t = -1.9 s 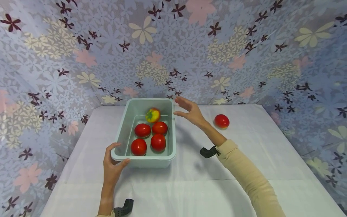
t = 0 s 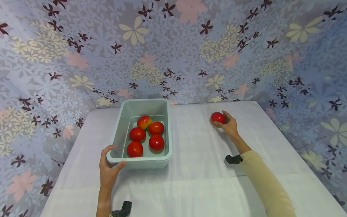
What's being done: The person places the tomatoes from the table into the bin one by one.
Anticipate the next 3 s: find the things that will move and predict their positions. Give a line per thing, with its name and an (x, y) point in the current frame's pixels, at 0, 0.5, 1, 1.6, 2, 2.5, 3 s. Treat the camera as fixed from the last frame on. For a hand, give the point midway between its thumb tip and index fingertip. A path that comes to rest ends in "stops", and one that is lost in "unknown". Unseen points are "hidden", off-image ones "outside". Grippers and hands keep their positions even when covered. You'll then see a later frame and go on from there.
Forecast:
red tomato: (218, 118) (218, 118) (214, 116) (203, 114) (191, 114) (169, 116) (159, 121)
right hand: (223, 116) (222, 117) (220, 115) (208, 112) (197, 112) (177, 114) (168, 121)

